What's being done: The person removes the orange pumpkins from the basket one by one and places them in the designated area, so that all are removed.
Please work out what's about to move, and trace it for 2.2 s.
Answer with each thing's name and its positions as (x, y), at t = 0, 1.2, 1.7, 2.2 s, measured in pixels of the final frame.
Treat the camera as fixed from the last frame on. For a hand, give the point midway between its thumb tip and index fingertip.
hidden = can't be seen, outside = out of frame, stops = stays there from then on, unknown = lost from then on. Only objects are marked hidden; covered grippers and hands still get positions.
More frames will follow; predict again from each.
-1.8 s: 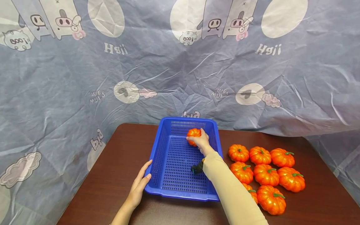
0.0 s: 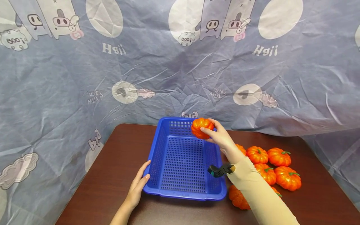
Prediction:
orange toy pumpkin: (202, 128) (288, 164) (309, 191) hidden
right hand: (209, 124) (295, 167) (316, 195) unknown

